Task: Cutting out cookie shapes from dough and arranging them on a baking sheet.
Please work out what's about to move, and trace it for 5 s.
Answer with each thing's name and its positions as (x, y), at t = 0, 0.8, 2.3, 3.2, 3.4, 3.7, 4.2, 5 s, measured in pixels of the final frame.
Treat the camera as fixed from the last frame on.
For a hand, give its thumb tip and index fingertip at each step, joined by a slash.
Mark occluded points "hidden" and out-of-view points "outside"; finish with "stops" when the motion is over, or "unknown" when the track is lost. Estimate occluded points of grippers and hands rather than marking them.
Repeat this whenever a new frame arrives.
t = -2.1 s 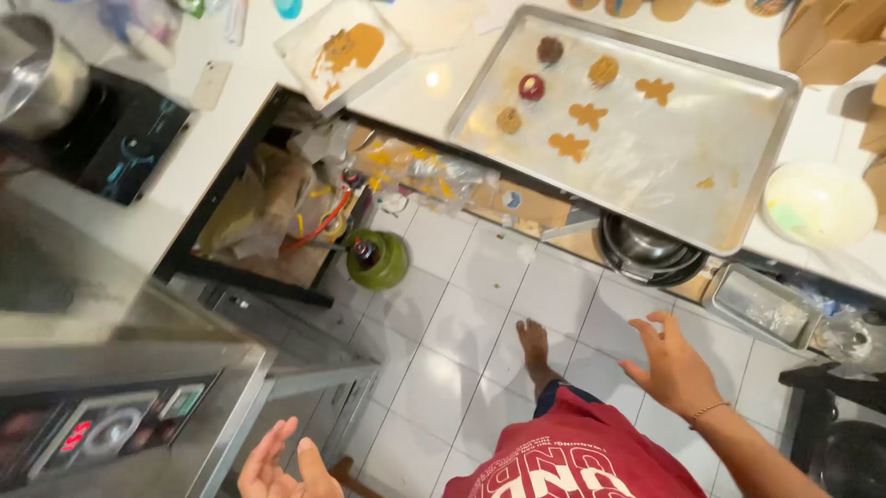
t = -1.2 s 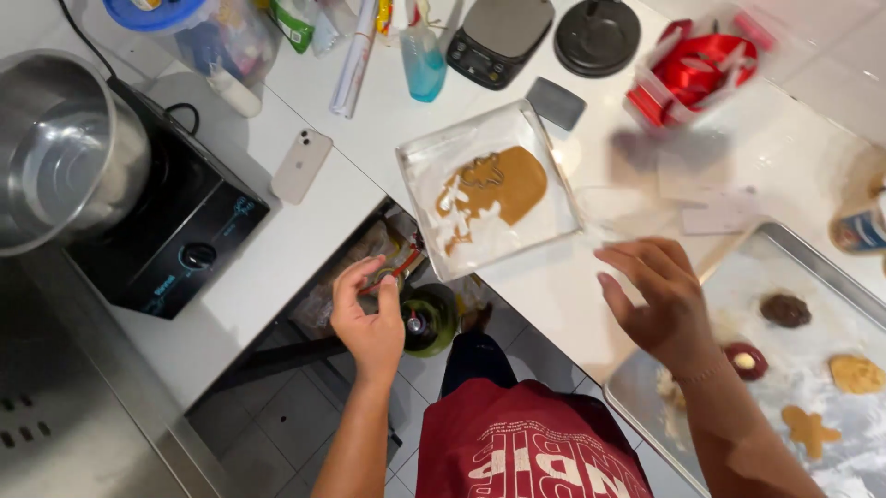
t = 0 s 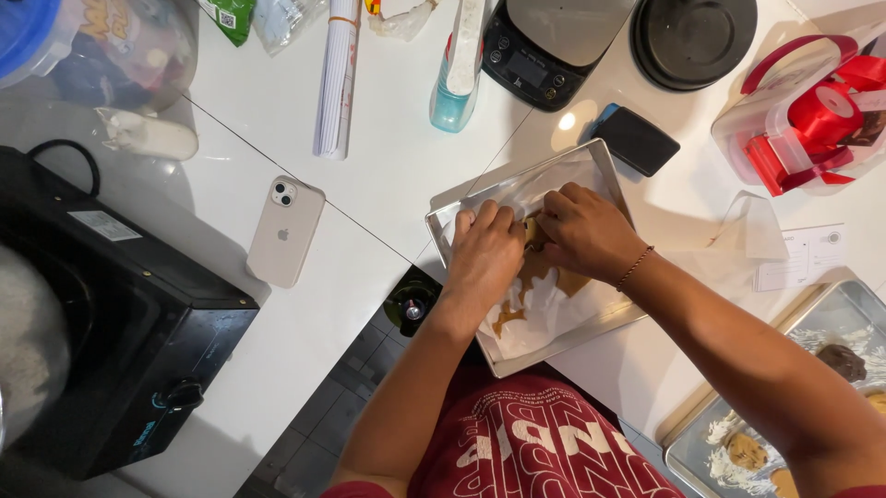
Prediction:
metal gingerbread-man cookie cutter: (534, 230) (555, 233) (567, 229) (592, 292) hidden hidden hidden hidden
white parchment pan liner: (540, 277) (542, 267) (543, 263) (545, 269) (550, 273) (547, 272) (550, 272) (557, 271)
rolled sheet of brown dough: (551, 266) (551, 266) (551, 253) (565, 242) (569, 243) (571, 241) stops
left hand: (515, 241)/(513, 241) (500, 238)/(491, 229) (502, 227)/(499, 230) (505, 224)/(511, 225) (523, 227)/(528, 225) (522, 225)/(527, 224) (535, 225)/(537, 224) (545, 224)/(547, 227)
right hand: (549, 248)/(554, 229) (553, 241)/(560, 220) (575, 241)/(566, 211) (612, 308)/(600, 276) (549, 276)/(580, 241) (533, 258)/(577, 226) (542, 256)/(577, 224) (543, 255)/(572, 220)

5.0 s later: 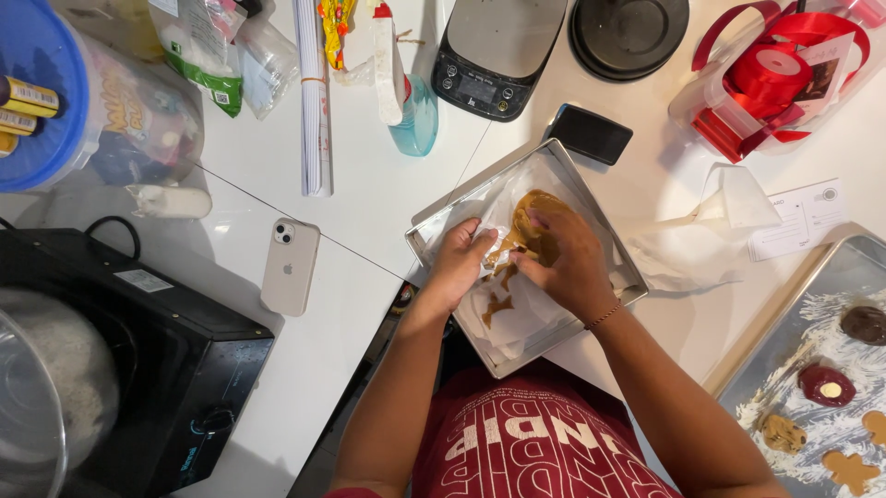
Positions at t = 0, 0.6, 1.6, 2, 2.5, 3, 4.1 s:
gingerbread-man dough cutout: (523, 235) (527, 221) (532, 216) (545, 216) (558, 212) (574, 215) outside
white parchment pan liner: (519, 267) (520, 263) (520, 260) (520, 261) (522, 264) (523, 267) (597, 275)
left hand: (501, 225)/(503, 228) (495, 226)/(502, 227) (494, 228)/(502, 230) (483, 223)/(491, 228) (475, 229)/(476, 232) (471, 237)/(457, 216) (634, 297)/(639, 280)
right hand: (512, 255)/(532, 218) (532, 243)/(532, 212) (531, 233)/(533, 210) (540, 223)/(540, 203) (551, 215)/(551, 194) (572, 218)/(574, 193) outside

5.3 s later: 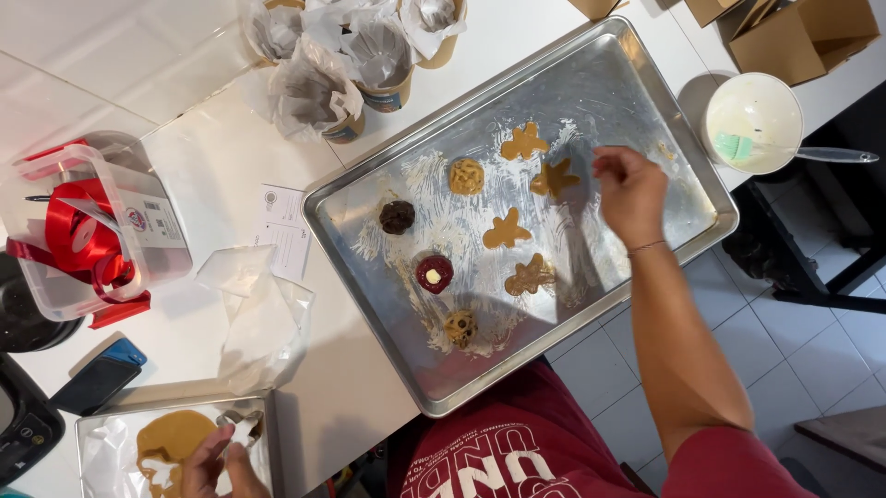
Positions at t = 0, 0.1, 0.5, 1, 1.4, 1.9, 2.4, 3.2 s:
left hand: (225, 467)/(227, 423) (287, 396)/(269, 386) (540, 180)/(537, 168) (532, 189)/(529, 178) (525, 177)/(522, 181) (525, 171)/(529, 160) (527, 186)/(524, 155) (558, 194)/(544, 176)
right hand: (599, 172)/(587, 155) (622, 171)/(609, 147) (598, 156)/(577, 143) (581, 153)/(562, 147) (579, 147)/(559, 146) (572, 152)/(554, 153) (590, 154)/(562, 137) (588, 179)/(579, 149)

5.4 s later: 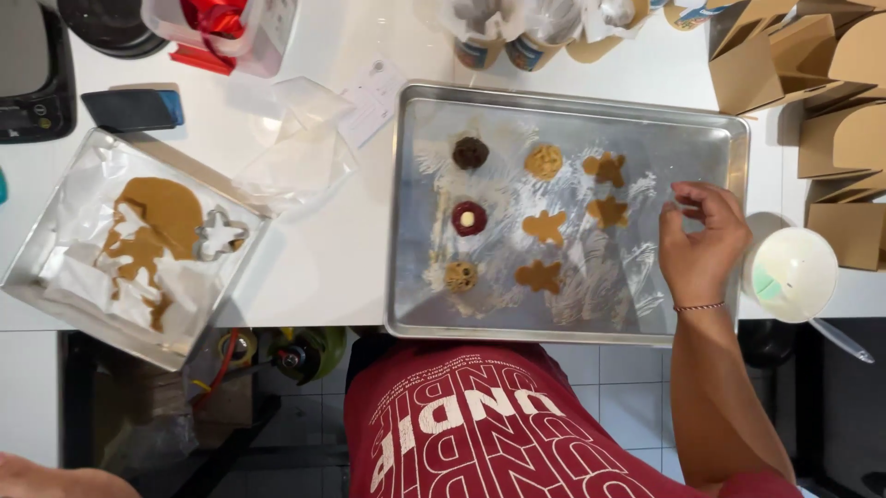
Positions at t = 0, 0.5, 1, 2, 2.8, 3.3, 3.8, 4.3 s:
metal gingerbread-man cookie cutter: (220, 234) (220, 234) (209, 210) (139, 190) (144, 189) (152, 185) (160, 189) (153, 187)
white parchment pan liner: (127, 252) (127, 252) (193, 247) (163, 252) (148, 254) (182, 263) stops
right hand: (674, 200)/(673, 186) (218, 258)/(183, 251) (222, 222)/(205, 197) (141, 201)/(135, 172) (148, 204)/(149, 175) (160, 205)/(158, 179) (172, 202)/(170, 179) (168, 202)/(165, 178)

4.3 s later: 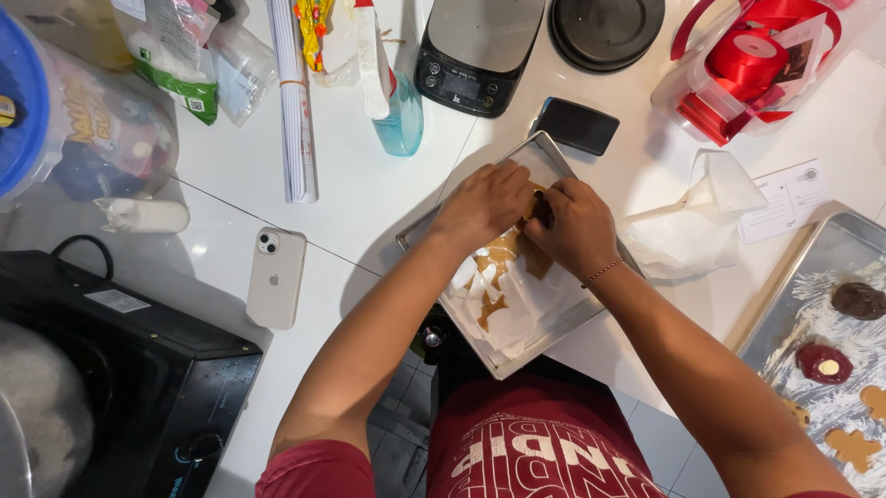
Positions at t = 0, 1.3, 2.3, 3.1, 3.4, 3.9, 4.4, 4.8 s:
metal gingerbread-man cookie cutter: (539, 206) (543, 216) (760, 343) outside outside outside outside outside
gingerbread-man dough cutout: hidden hidden (767, 348) outside outside outside outside outside
square metal pan: (519, 255) (519, 255) (538, 268) (528, 272) stops
white parchment pan liner: (515, 281) (510, 266) (524, 263) (515, 266) stops
left hand: (518, 193)/(522, 192) (485, 196)/(496, 204) (505, 229)/(520, 208) (762, 430)/(765, 413) (780, 479)/(772, 457) outside/(846, 488) outside outside
right hand: (535, 222)/(545, 199) (553, 239)/(555, 226) (790, 359)/(776, 322) outside outside outside outside outside

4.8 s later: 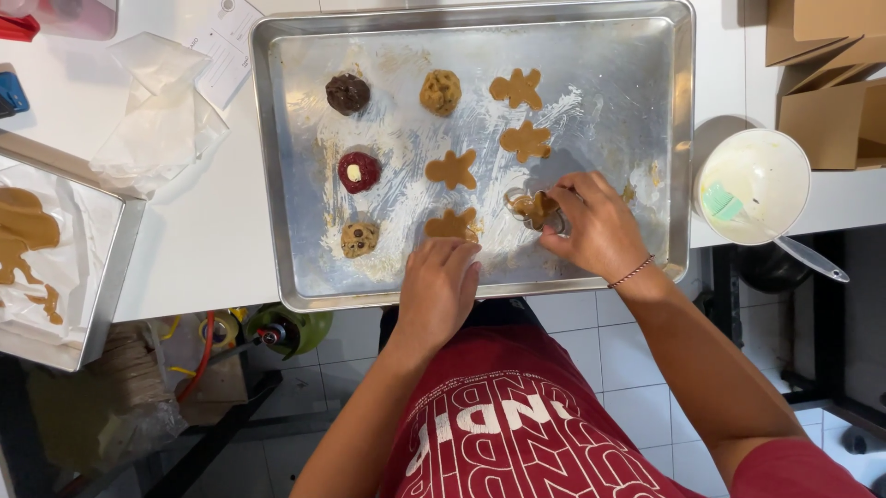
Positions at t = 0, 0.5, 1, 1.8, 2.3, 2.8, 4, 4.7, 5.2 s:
metal gingerbread-man cookie cutter: (533, 209) (536, 209) (540, 206) (567, 208) (628, 167) (636, 175) stops
gingerbread-man dough cutout: (530, 208) (532, 205) (537, 201) (559, 193) (554, 197) (553, 199) (565, 204) (550, 198) (546, 199)
left hand: (476, 266)/(478, 250) (489, 219)/(513, 176) (500, 192)/(536, 152) (549, 206)/(575, 187) (548, 211)/(569, 189) (545, 211)/(568, 188) (543, 195)/(576, 186) (526, 166)/(551, 147) (519, 213)/(537, 185)
right hand: (549, 224)/(551, 196) (549, 219)/(552, 192) (553, 212)/(554, 186) (584, 216)/(593, 190) (620, 202)/(623, 171) (585, 216)/(562, 200) (574, 232)/(577, 206) (592, 209)/(582, 177) (583, 192)/(567, 179)

